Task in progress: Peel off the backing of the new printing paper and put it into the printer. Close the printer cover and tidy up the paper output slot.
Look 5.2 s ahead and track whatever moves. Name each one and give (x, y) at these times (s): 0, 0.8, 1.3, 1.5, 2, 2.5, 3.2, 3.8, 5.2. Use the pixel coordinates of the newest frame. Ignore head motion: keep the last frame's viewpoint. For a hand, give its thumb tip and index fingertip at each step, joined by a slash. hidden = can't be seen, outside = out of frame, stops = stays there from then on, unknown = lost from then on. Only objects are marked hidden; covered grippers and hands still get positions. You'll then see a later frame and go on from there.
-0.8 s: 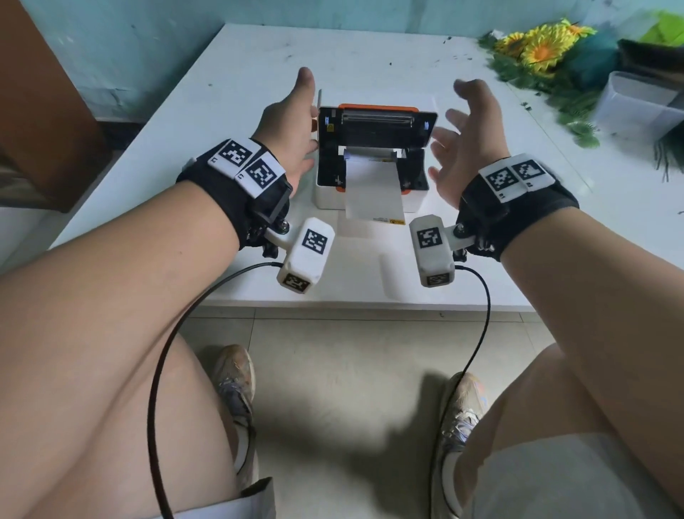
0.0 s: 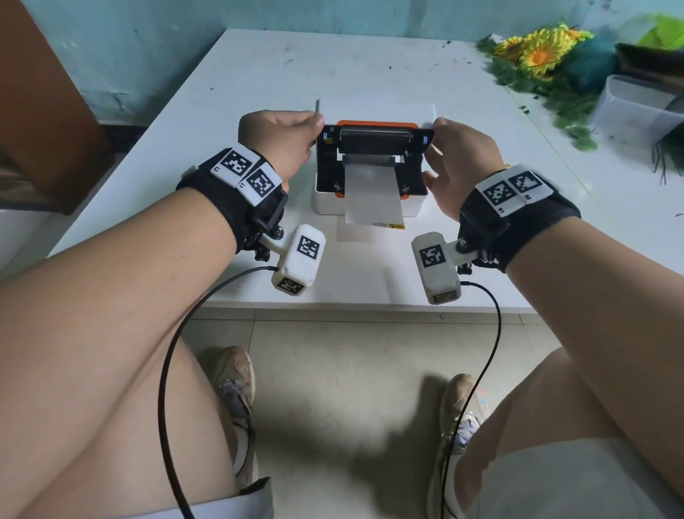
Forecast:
left hand: (326, 120)/(323, 119) (331, 140)/(319, 144) unknown
right hand: (432, 131)/(421, 134) (427, 153)/(425, 138) unknown

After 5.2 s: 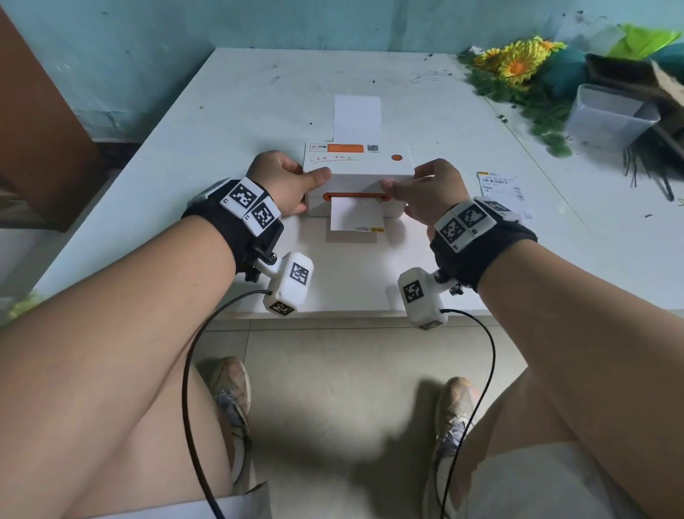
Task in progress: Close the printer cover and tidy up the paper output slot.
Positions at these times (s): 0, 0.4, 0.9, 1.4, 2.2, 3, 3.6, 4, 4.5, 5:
white and orange label printer: (357, 180) (352, 157) (343, 139) (358, 175) (355, 176) (356, 176) (360, 173) (361, 175) (358, 176) (355, 176)
left hand: (330, 169)/(306, 175) (323, 142)/(300, 150) (315, 103)/(290, 128) (321, 148)/(302, 165) (325, 143)/(303, 166) (324, 144)/(301, 168) (354, 180)/(329, 142) (359, 198)/(336, 150) (306, 157)/(325, 149) (317, 175)/(323, 167)
right hand: (380, 179)/(410, 178) (379, 154)/(409, 151) (371, 131)/(397, 134) (405, 132)/(404, 169) (392, 149)/(403, 177) (394, 154)/(408, 171) (370, 192)/(402, 148) (359, 207)/(395, 147) (404, 155)/(405, 167) (419, 166)/(398, 166)

